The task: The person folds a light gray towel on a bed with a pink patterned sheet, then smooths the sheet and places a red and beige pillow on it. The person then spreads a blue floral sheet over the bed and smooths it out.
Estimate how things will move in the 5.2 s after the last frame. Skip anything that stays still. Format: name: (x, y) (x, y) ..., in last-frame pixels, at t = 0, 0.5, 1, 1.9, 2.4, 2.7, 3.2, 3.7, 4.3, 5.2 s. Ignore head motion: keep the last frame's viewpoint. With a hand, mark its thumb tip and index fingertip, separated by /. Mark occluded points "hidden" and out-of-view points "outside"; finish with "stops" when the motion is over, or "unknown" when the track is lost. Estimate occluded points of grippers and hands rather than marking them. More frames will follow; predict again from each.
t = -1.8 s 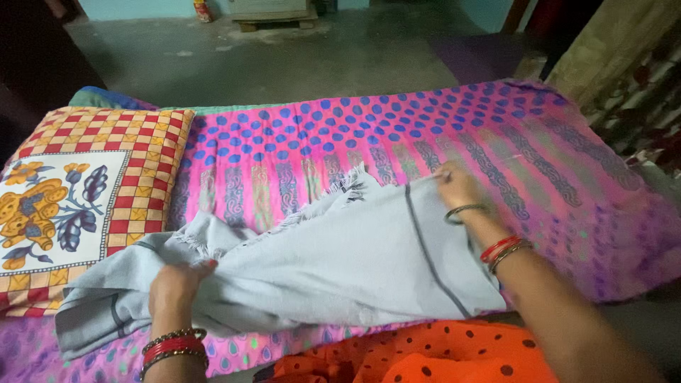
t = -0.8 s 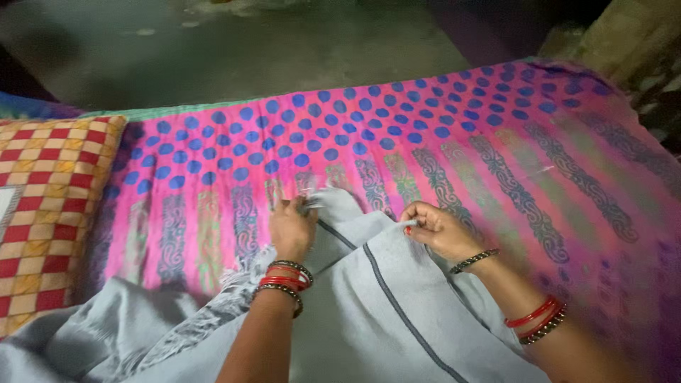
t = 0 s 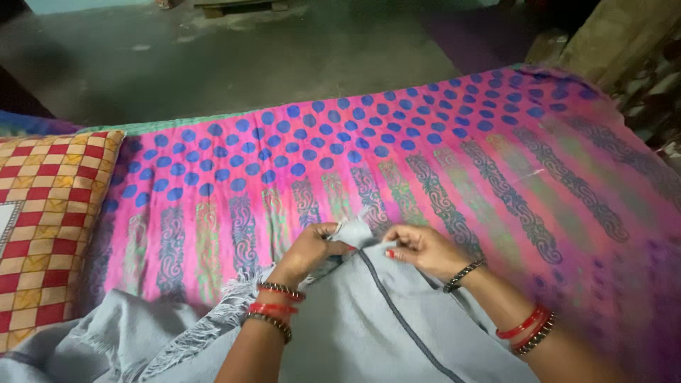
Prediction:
light gray fringed towel: (319, 330) (333, 332) (245, 339) (280, 324) (302, 325) (312, 329) (336, 315) (293, 184) (299, 253) (300, 287)
left hand: (349, 248)/(352, 239) (396, 229)/(399, 221) (391, 215)/(394, 205) (247, 342)/(225, 296) (283, 344)/(270, 313) (283, 363)/(268, 341) (289, 326)/(280, 298) outside (221, 354)/(222, 347) outside/(331, 355)
right hand: (389, 254)/(384, 248) (409, 228)/(396, 211) (419, 222)/(413, 205) (467, 189)/(474, 185) (516, 168)/(508, 166) (575, 157)/(573, 158) outside outside (564, 222)/(553, 223) (674, 273)/(676, 264)

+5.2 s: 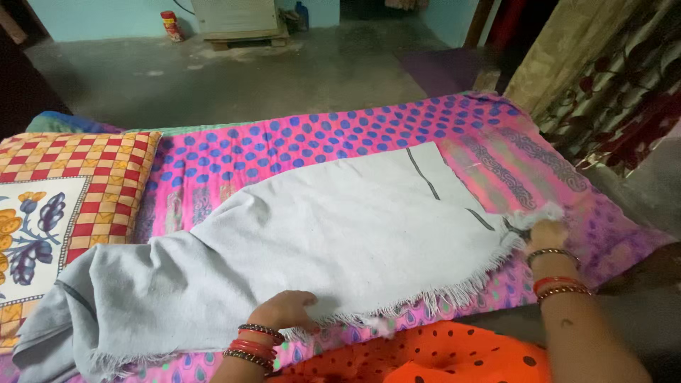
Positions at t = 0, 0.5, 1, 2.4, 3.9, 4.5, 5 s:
light gray fringed towel: (287, 250) (245, 270) (267, 254) (311, 241) stops
left hand: (314, 331)/(313, 299) (350, 341)/(332, 328) (340, 332)/(333, 293) (320, 257)/(308, 212) (271, 228)/(219, 188) (288, 237)/(250, 193) (306, 247)/(273, 194)
right hand: (566, 218)/(567, 211) (317, 226)/(312, 211) (469, 170)/(474, 161) (378, 195)/(385, 193) (335, 185)/(343, 146) (301, 218)/(301, 178) (299, 217)/(301, 175)

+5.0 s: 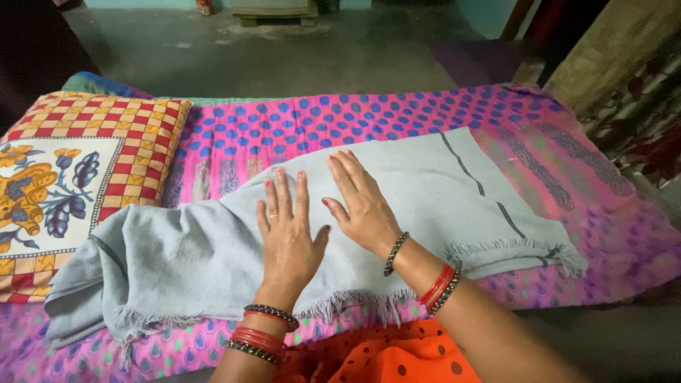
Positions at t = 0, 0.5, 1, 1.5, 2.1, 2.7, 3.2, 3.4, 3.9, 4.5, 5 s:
light gray fringed towel: (325, 245) (325, 245) (312, 225) (312, 208) (305, 211) (314, 235) (443, 245) (451, 224) (450, 209) (381, 111) (380, 115)
left hand: (326, 229)/(298, 171) (340, 284)/(334, 253) (319, 310)/(313, 294) (307, 262)/(295, 257) (328, 252)/(315, 238) (404, 249)/(399, 225) (359, 216)/(349, 215) (374, 212)/(355, 224) (332, 127)/(339, 116) outside outside
right hand: (323, 198)/(329, 154) (361, 196)/(364, 189) (442, 162)/(484, 121) (430, 164)/(473, 123) (362, 263)/(356, 265) (396, 215)/(389, 213) (540, 206)/(558, 211) (553, 196)/(537, 202) (564, 184)/(553, 172) outside outside

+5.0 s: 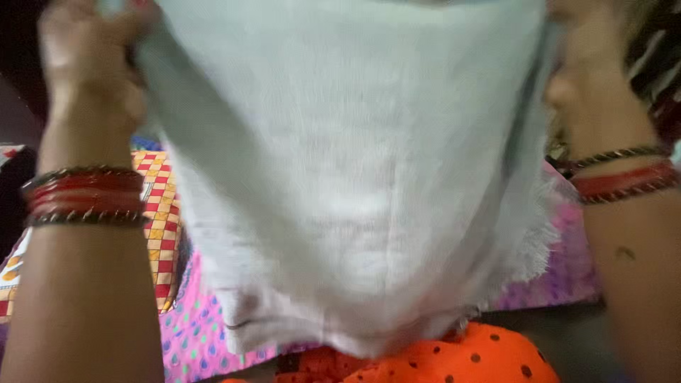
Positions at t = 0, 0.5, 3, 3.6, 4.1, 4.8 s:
light gray fringed towel: (356, 165) (341, 48) (331, 126) (362, 223) (352, 223) (353, 215)
left hand: (141, 18)/(132, 6) outside (178, 157)/(180, 164) (282, 288)/(270, 296) (287, 238)/(272, 245) (290, 148)/(283, 152)
right hand: (550, 13)/(548, 14) outside (490, 131)/(488, 126) (445, 265)/(453, 266) (428, 220)/(436, 228) (401, 161)/(419, 154)

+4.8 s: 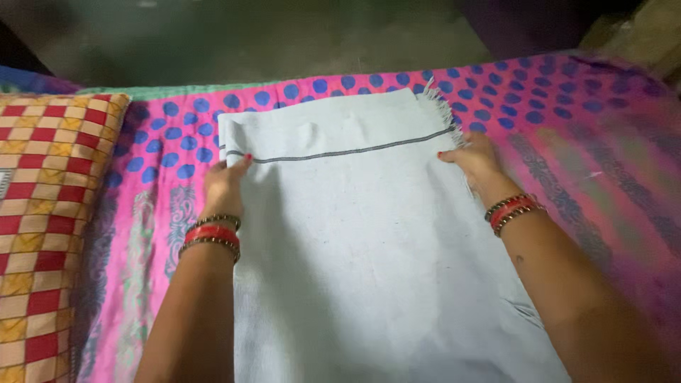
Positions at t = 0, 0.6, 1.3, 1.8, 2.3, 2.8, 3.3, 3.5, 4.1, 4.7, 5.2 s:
light gray fringed towel: (367, 245) (358, 236) (348, 238) (348, 238) (356, 238) (361, 259) (365, 272) (369, 273) (374, 272) (391, 303) (391, 303)
left hand: (249, 157)/(241, 159) (277, 186)/(296, 162) (305, 198)/(288, 170) (275, 324)/(261, 277) outside/(312, 340) outside/(304, 368) (252, 372)/(250, 338) (234, 327)/(237, 317) (227, 282)/(219, 273) (382, 320)/(376, 270) (302, 321)/(268, 278)
right hand: (438, 155)/(463, 136) (441, 129)/(418, 120) (393, 161)/(399, 137) (467, 262)/(469, 228) (515, 321)/(493, 299) (537, 327)/(511, 305) (535, 296)/(522, 281) (523, 248)/(512, 236) (490, 222)/(504, 212) (370, 316)/(372, 267) (452, 255)/(470, 218)

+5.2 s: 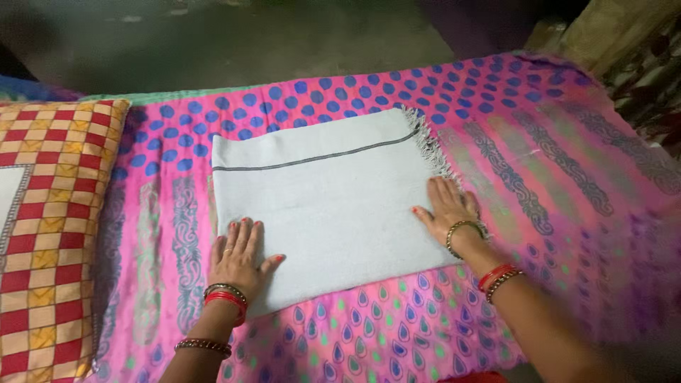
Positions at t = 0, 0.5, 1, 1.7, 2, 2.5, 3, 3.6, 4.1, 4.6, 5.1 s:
light gray fringed towel: (335, 207) (331, 202) (315, 219) (335, 234) (327, 214) (329, 210) (329, 210) (330, 203) (341, 193) (11, 116) outside
left hand: (283, 255)/(255, 218) (260, 288)/(274, 245) (182, 271)/(190, 244) (190, 249)/(192, 231) (205, 190)/(194, 182) (292, 209)/(286, 177) (264, 218)/(247, 187) (228, 218)/(210, 228) (234, 213)/(229, 203) outside (163, 233)/(163, 207)
right hand: (416, 208)/(433, 178) (447, 248)/(433, 216) (470, 184)/(459, 156) (474, 196)/(468, 180) (434, 157)/(440, 147) (306, 208)/(304, 179) (385, 177)/(391, 154) (420, 178)/(443, 182) (422, 163)/(456, 136) (146, 41)/outside (322, 221)/(322, 192)

